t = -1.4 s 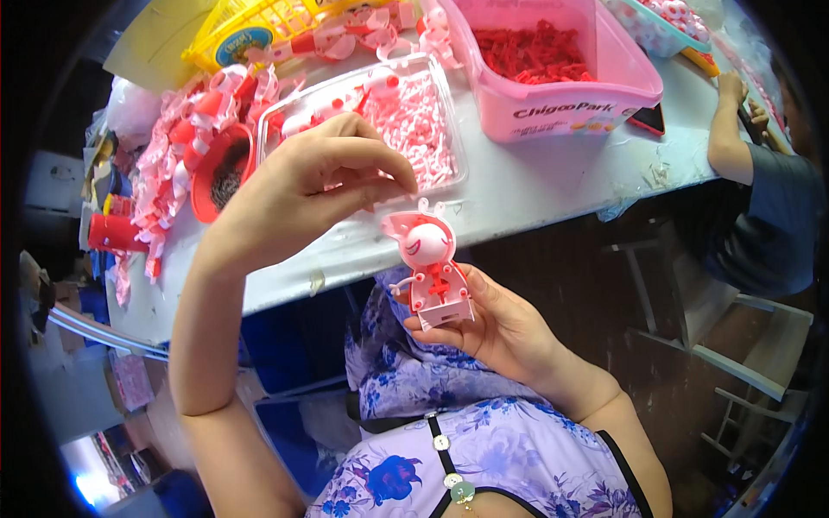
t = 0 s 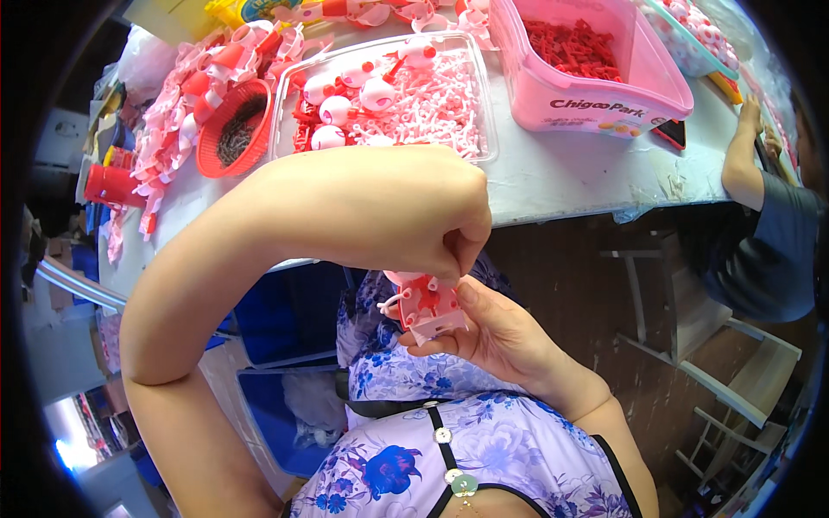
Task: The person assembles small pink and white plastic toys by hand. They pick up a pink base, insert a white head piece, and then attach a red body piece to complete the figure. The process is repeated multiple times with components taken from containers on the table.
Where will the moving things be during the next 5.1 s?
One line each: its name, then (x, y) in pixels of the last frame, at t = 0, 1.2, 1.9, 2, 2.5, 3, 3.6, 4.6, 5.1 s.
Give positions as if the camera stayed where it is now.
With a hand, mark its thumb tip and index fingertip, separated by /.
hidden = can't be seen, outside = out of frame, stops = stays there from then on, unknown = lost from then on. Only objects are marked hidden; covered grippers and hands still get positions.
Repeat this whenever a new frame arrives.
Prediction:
pink pig toy front shell with white ball head: (427, 298) (445, 246) (439, 250) (441, 244) (464, 236) (460, 238) (455, 244) (417, 224) (424, 230)
small pale pink toy arm: hidden (478, 257) (471, 260) (473, 256) (502, 251) (497, 252) (493, 259) (449, 243) (455, 251)
left hand: (439, 271)/(439, 264) (423, 283)/(432, 262) (420, 289)/(430, 264) (419, 282)/(429, 258) (238, 136)/(238, 128) (252, 130)/(251, 126) (245, 131)/(246, 125) (378, 268)/(383, 249) (402, 265)/(403, 249)
right hand: (468, 277)/(414, 278) (476, 266)/(423, 242) (476, 278)/(414, 250) (478, 272)/(415, 247) (510, 270)/(432, 238) (502, 268)/(434, 235) (499, 271)/(428, 243) (445, 257)/(407, 217) (453, 267)/(412, 223)

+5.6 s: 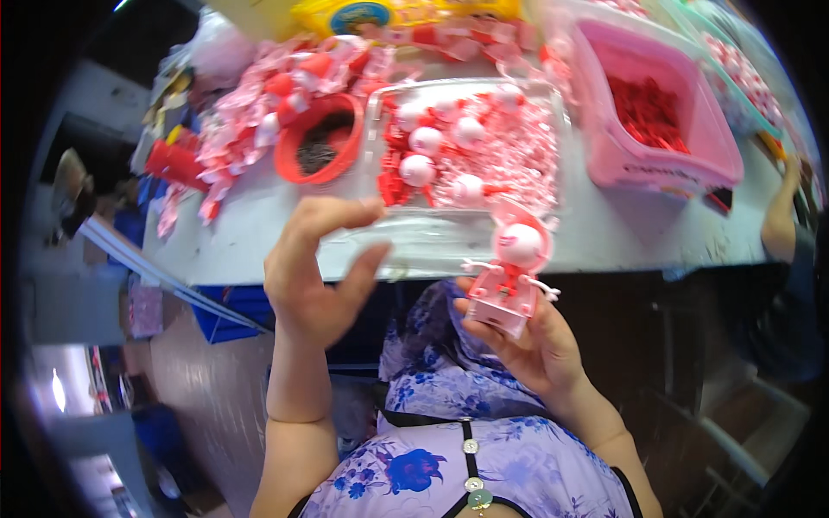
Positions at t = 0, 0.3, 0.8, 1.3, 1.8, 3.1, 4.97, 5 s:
pink pig toy front shell with white ball head: (512, 272) (514, 269) (500, 272) (479, 277) (437, 268) (422, 213) (457, 222) (458, 222)
pink and red pig toy back shell: (212, 202) (216, 189) (257, 218) (275, 227) (266, 227) (364, 194) (422, 214) (424, 214)
small pale pink toy arm: (544, 289) (547, 285) (532, 285) (513, 295) (472, 281) (400, 251) (438, 250) (437, 252)
left hand: (386, 241)/(364, 204) (221, 193)/(213, 183) (253, 215)/(243, 199) (289, 240)/(265, 216) (276, 243)/(253, 224) (360, 271)/(328, 197) (406, 274)/(364, 205) (408, 274)/(365, 205)
right hand: (545, 299)/(486, 266) (553, 297)/(491, 268) (534, 296)/(476, 273) (510, 309)/(460, 273) (463, 303)/(425, 261) (397, 282)/(419, 201) (430, 285)/(438, 211) (432, 285)/(438, 211)

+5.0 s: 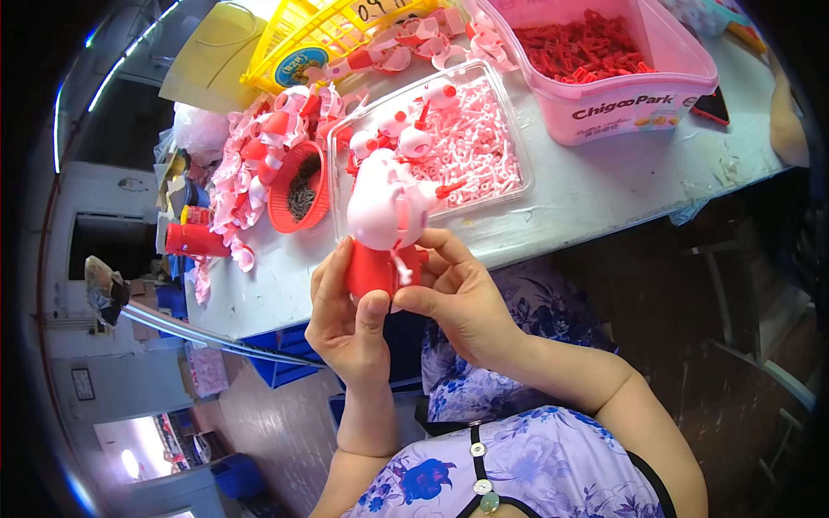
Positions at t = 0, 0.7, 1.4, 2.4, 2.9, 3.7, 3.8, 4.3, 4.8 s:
pink pig toy front shell with white ball head: (414, 233) (453, 275) (506, 396) (507, 411) (512, 366) (524, 351) (523, 357) (491, 380) (451, 351)
pink and red pig toy back shell: (374, 237) (423, 278) (504, 385) (501, 401) (505, 356) hidden hidden hidden (449, 332)
small pale pink toy arm: (402, 267) (442, 318) (490, 386) (509, 399) (491, 357) (500, 349) (499, 353) hidden hidden
left hand: (370, 295)/(332, 242) (442, 316)/(393, 279) (495, 418)/(490, 373) (505, 428)/(500, 390) (499, 390)/(498, 355) (524, 378)/(522, 346) (522, 385)/(523, 350) (493, 405)/(495, 349) (426, 366)/(422, 309)
right hand: (398, 300)/(399, 227) (421, 336)/(427, 263) (522, 397)/(511, 367) (521, 421)/(516, 389) (534, 350)/(520, 325) (541, 322)/(525, 313) (536, 334)/(524, 319) (479, 390)/(487, 359) (468, 383)/(457, 314)

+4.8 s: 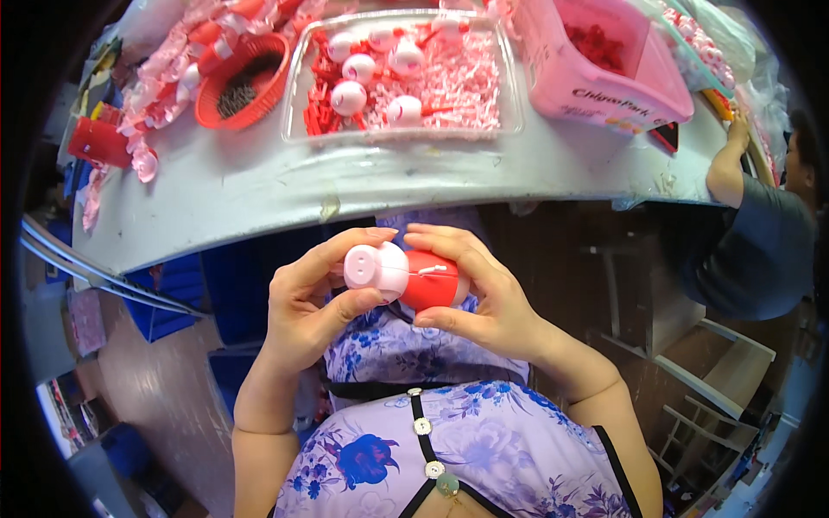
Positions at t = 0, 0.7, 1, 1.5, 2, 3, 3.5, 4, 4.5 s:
pink pig toy front shell with white ball head: (408, 284) (414, 368) (415, 367) (406, 314) (396, 138) (402, 51) (410, 33) outside outside
pink and red pig toy back shell: (408, 262) (414, 352) (417, 351) (407, 292) (422, 111) hidden hidden hidden hidden
left hand: (382, 298)/(379, 231) (412, 379)/(411, 345) (416, 377)/(413, 346) (385, 326)/(387, 272) (356, 81)/(367, 48) (389, 80)/(387, 53) (391, 74)/(379, 40) (432, 55)/(398, 3) outside
right hand: (419, 325)/(417, 243) (428, 389)/(422, 337) (429, 386)/(422, 338) (425, 344)/(429, 278) (429, 188)/(425, 116) (436, 80)/(419, 55) (437, 68)/(426, 45) (473, 21)/(441, 5) (450, 53)/(448, 7)

